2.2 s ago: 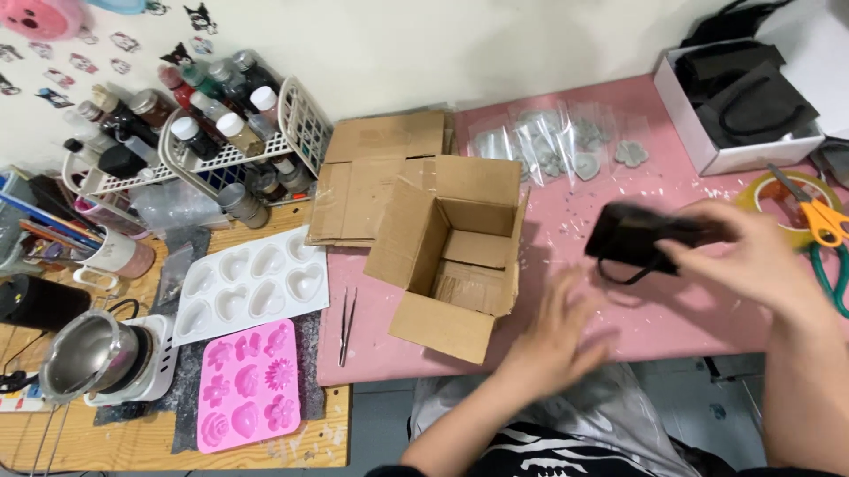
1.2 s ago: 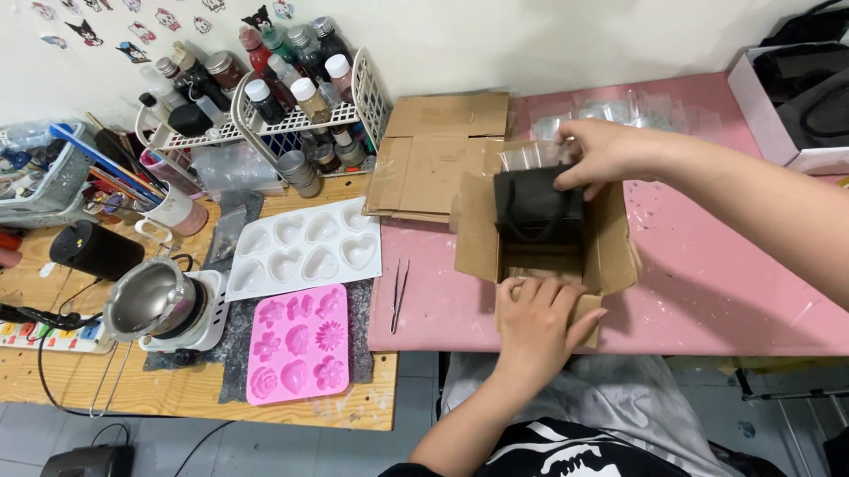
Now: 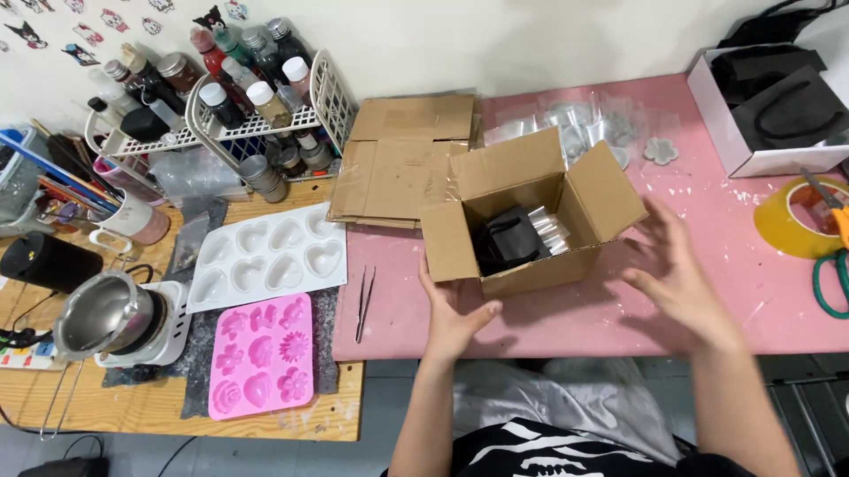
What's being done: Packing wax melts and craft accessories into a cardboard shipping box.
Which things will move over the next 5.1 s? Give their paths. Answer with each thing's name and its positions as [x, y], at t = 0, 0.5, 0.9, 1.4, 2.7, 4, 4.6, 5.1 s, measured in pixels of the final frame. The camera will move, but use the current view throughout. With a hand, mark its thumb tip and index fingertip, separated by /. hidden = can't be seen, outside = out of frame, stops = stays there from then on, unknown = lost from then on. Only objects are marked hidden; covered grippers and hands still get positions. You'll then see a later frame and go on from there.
small cardboard shipping box: [533, 223] [548, 229] [564, 232] [567, 241] [576, 261] [576, 251] stops
left hand: [498, 303]/[428, 249] [535, 284]/[485, 228] [543, 292]/[528, 254] [534, 282]/[487, 221] [593, 313]/[562, 240] [582, 310]/[565, 262] [578, 306]/[550, 250] [568, 310]/[564, 262]
right hand: [620, 271]/[651, 198] [590, 274]/[597, 232] [616, 273]/[607, 252] [609, 273]/[661, 219] [604, 265]/[592, 250] [596, 297]/[591, 264] [581, 301]/[576, 269] [571, 310]/[577, 265]

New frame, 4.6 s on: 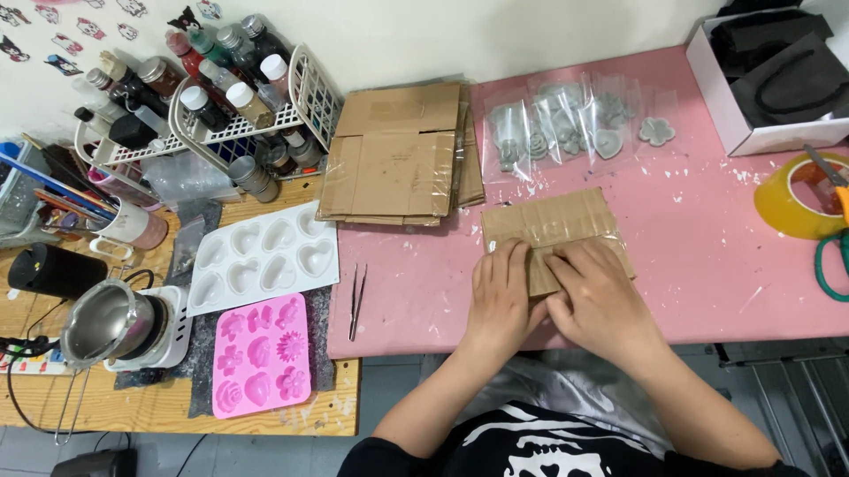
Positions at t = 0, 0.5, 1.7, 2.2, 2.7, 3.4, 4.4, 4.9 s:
small cardboard shipping box: [554, 244] [553, 240] [570, 246] [582, 248] [630, 242] [687, 234] [681, 47] [661, 46]
cardboard box with old clear tape: [394, 152] [394, 152] [394, 152] [401, 142] [401, 135] [401, 135] [401, 135] [391, 143]
gray wax melts in clear packets: [570, 126] [570, 126] [570, 126] [570, 126] [570, 126] [542, 116] [528, 129] [528, 129]
left hand: [556, 297]/[523, 242] [546, 301]/[539, 253] [419, 217]/[427, 198] [485, 194]/[460, 155] [572, 183]/[570, 160] [635, 141]/[631, 110] [504, 208]/[499, 169] [459, 194]/[452, 174]
right hand: [556, 292]/[551, 260] [547, 303]/[552, 255] [561, 311]/[578, 254] [570, 314]/[587, 254] [608, 310]/[622, 247] [671, 304]/[679, 239] [690, 87]/[674, 51] [631, 111]/[673, 19]

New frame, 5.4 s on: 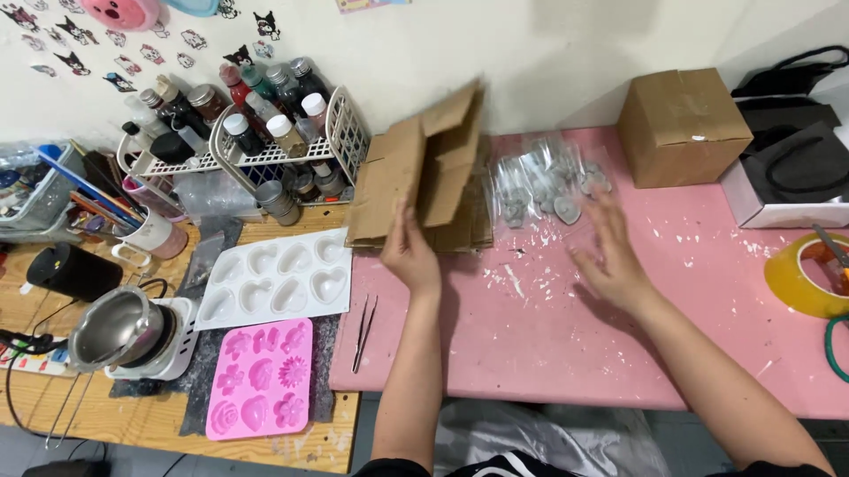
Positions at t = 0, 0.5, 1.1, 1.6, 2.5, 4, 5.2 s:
cardboard box with old clear tape: [435, 166] [475, 160] [571, 240] [610, 262] [620, 270] [600, 297] [604, 301]
left hand: [411, 211]/[401, 196] [354, 235]/[363, 226] [481, 256]/[503, 196] [563, 307]/[543, 224] [548, 249]/[509, 222] [544, 271]/[587, 237] [563, 284]/[576, 278]
right hand: [569, 248]/[574, 198] [547, 277]/[618, 190] [645, 267]/[634, 200] [703, 280]/[672, 203] [761, 250]/[715, 260] [658, 323]/[667, 309] [643, 294]/[650, 277]

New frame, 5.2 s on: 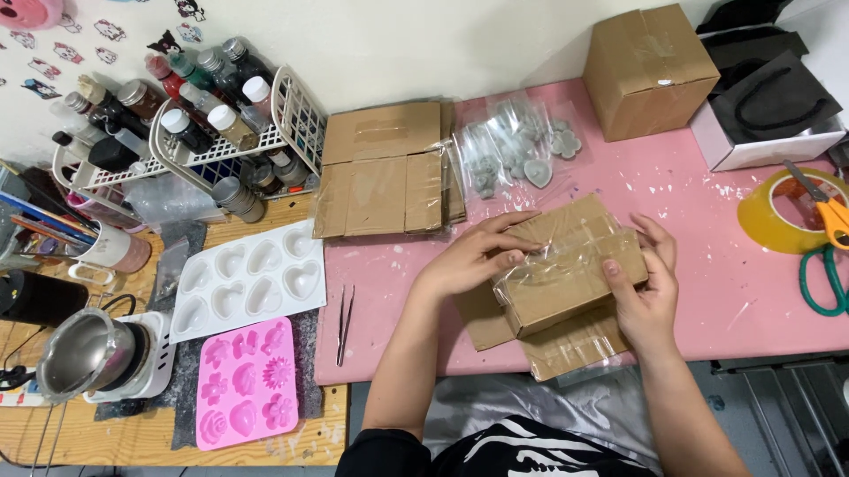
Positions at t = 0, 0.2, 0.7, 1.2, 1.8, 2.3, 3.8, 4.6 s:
left hand: [524, 260]/[539, 250] [521, 276]/[536, 257] [528, 268]/[521, 263] [525, 269]/[511, 231] [511, 267]/[518, 230] [497, 274]/[487, 268] [482, 295]/[476, 262] [523, 244]/[494, 263]
right hand: [605, 260]/[612, 242] [608, 261]/[623, 255] [612, 260]/[617, 222] [597, 263]/[569, 234] [561, 293]/[534, 270] [546, 295]/[530, 265] [538, 311]/[528, 280] [583, 268]/[596, 229]

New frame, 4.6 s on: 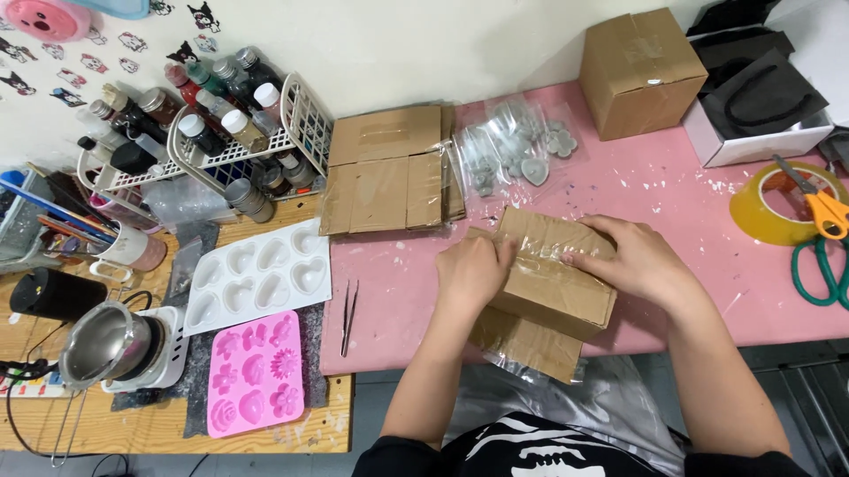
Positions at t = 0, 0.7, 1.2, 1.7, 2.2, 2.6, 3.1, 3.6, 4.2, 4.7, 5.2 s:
cardboard box with old clear tape: [547, 282] [544, 290] [580, 237] [565, 254] [567, 264] [551, 261] [563, 262] [568, 253] [636, 261] [563, 256] [435, 290]
left hand: [512, 240]/[486, 260] [503, 236]/[486, 259] [496, 211]/[502, 228] [488, 228]/[502, 207] [521, 307]/[526, 263] [495, 297]/[491, 276] [559, 348]/[533, 323] [559, 330]/[539, 303] [578, 316]/[573, 289] [514, 256]/[499, 252] [387, 286]/[393, 260]
right hand: [569, 262]/[582, 226] [538, 259]/[558, 224] [638, 284]/[704, 225] [598, 333]/[602, 313] [593, 352]/[561, 293] [596, 353]/[584, 330] [615, 294]/[616, 245] [603, 231]/[606, 173] [612, 303]/[632, 274] [549, 278]/[567, 268] [537, 252]/[538, 264]

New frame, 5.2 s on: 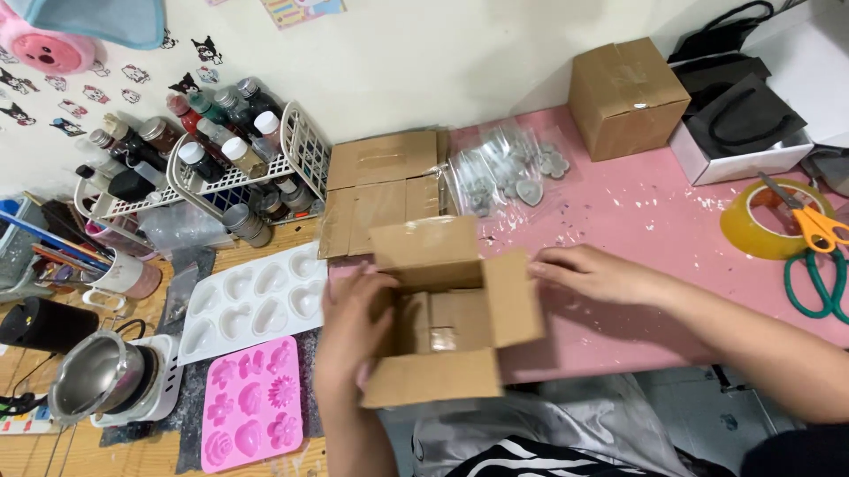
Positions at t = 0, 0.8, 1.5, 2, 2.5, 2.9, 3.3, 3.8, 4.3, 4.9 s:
cardboard box with old clear tape: [438, 314] [376, 289] stops
empty black paper gift bag: [744, 118] [741, 112] [554, 196] [538, 206] [537, 206] [558, 223] [570, 221] [566, 237] [578, 223] [573, 225]
left hand: [389, 312]/[395, 285] [610, 286]/[609, 267] [556, 230]/[509, 195] [526, 221]/[505, 197] [556, 230]/[502, 201] [547, 227]/[509, 199] [594, 268]/[570, 225] [540, 218]/[533, 193] [539, 216]/[525, 198] [568, 254]/[578, 234]
right hand: [537, 274]/[539, 285] [752, 122]/[792, 94] [573, 206]/[581, 193] [553, 230]/[555, 204] [561, 232]/[565, 217] [565, 229]/[558, 219] [585, 235]/[592, 215] [584, 243]/[571, 226] [592, 221]/[586, 204] [585, 227]/[575, 209]

